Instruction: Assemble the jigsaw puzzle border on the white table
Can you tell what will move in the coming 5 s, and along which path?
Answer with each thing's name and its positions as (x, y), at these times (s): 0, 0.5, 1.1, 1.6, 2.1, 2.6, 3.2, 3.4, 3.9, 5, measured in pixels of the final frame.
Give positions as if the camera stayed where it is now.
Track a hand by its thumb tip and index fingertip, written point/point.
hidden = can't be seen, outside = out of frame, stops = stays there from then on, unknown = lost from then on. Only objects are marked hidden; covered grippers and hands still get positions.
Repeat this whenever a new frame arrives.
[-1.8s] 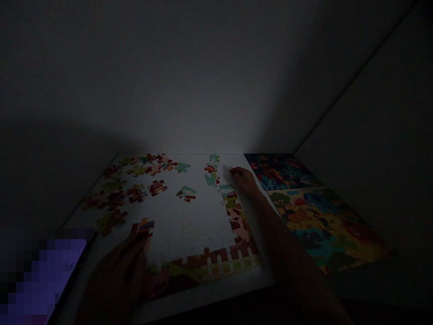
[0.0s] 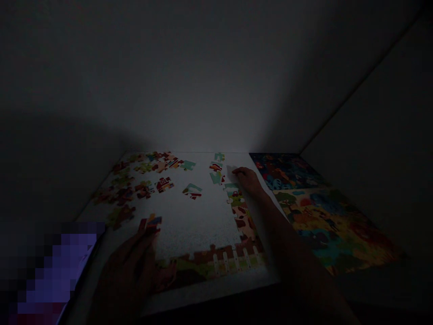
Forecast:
right hand: (239, 174)/(231, 173) (224, 180)/(221, 179) (229, 171)/(224, 169) (224, 165)/(219, 163) (224, 163)/(219, 163) (220, 176)/(218, 172) unknown

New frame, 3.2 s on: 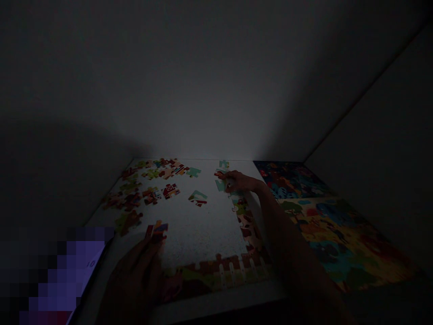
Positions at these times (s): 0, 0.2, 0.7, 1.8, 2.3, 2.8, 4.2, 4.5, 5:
red barn puzzle piece with white markings: (170, 190) (170, 190) (170, 190) (170, 193) (172, 192) (176, 192) (158, 210) stops

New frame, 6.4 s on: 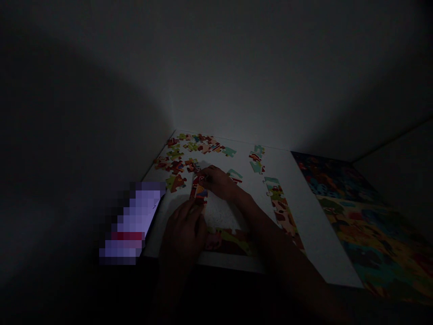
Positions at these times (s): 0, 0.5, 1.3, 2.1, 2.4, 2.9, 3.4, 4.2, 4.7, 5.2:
teal corner puzzle piece with red roof: (234, 176) (234, 176) (234, 176) (234, 173) (233, 175) (234, 176) (235, 175) (232, 170) (214, 167) (204, 166)
left hand: (199, 215)/(205, 204) (200, 215)/(205, 203) (198, 213)/(206, 204) (202, 198)/(209, 190) (199, 195)/(207, 188) (197, 177)/(200, 170) (196, 170)/(200, 163) (202, 206)/(209, 194) stops
right hand: (201, 182)/(195, 178) (200, 182)/(195, 178) (201, 182)/(195, 178) (229, 177)/(236, 172) (230, 180)/(234, 173) (231, 181)/(233, 171) (231, 182)/(232, 169) (232, 173)/(232, 167) (215, 169)/(216, 162) (206, 169)/(206, 163)

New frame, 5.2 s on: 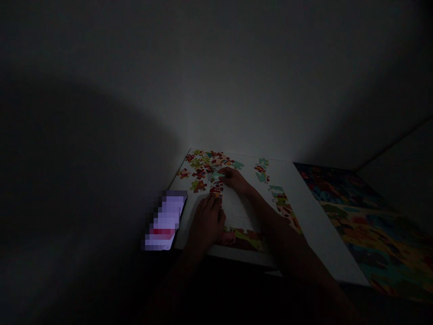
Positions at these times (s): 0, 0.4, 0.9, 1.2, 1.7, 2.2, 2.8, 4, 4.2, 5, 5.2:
left hand: (220, 209)/(223, 200) (220, 209)/(222, 200) (220, 209)/(223, 199) (220, 209)/(222, 200) (220, 209)/(223, 199) (219, 207)/(223, 199) (219, 206)/(222, 199) (214, 201)/(217, 198) (216, 191)/(217, 191) (216, 191)/(219, 187) (216, 191)/(218, 187)
right hand: (219, 179)/(218, 174) (220, 180)/(218, 175) (219, 180)/(217, 176) (219, 181)/(216, 176) (219, 181)/(215, 176) (219, 181)/(216, 178) (218, 181)/(215, 179) (261, 178)/(269, 177) (258, 180)/(267, 177) (265, 175)/(262, 175) (267, 172)/(264, 171)

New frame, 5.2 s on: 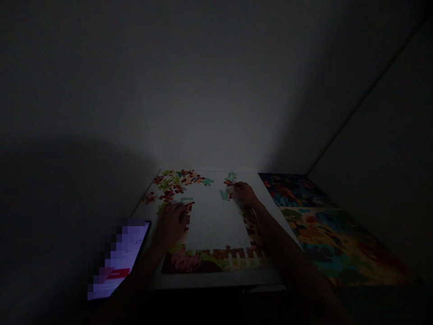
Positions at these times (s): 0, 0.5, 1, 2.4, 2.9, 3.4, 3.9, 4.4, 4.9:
teal puzzle piece with red and orange stripes: (229, 182) (229, 182) (229, 182) (231, 185) (231, 184) (232, 184) (230, 185) (218, 188) (200, 201)
right hand: (235, 186)/(233, 186) (226, 183)/(230, 179) (227, 184)/(229, 181) (228, 186)/(232, 181) (229, 187)/(231, 182) (229, 185)/(233, 180) (228, 181)/(231, 179) (218, 186)/(217, 182) (201, 199)/(199, 195)

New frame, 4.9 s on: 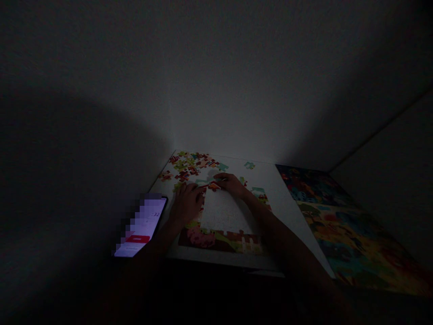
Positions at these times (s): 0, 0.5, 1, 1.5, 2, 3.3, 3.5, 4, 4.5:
right hand: (215, 183)/(213, 179) (211, 186)/(213, 178) (211, 191)/(210, 180) stops

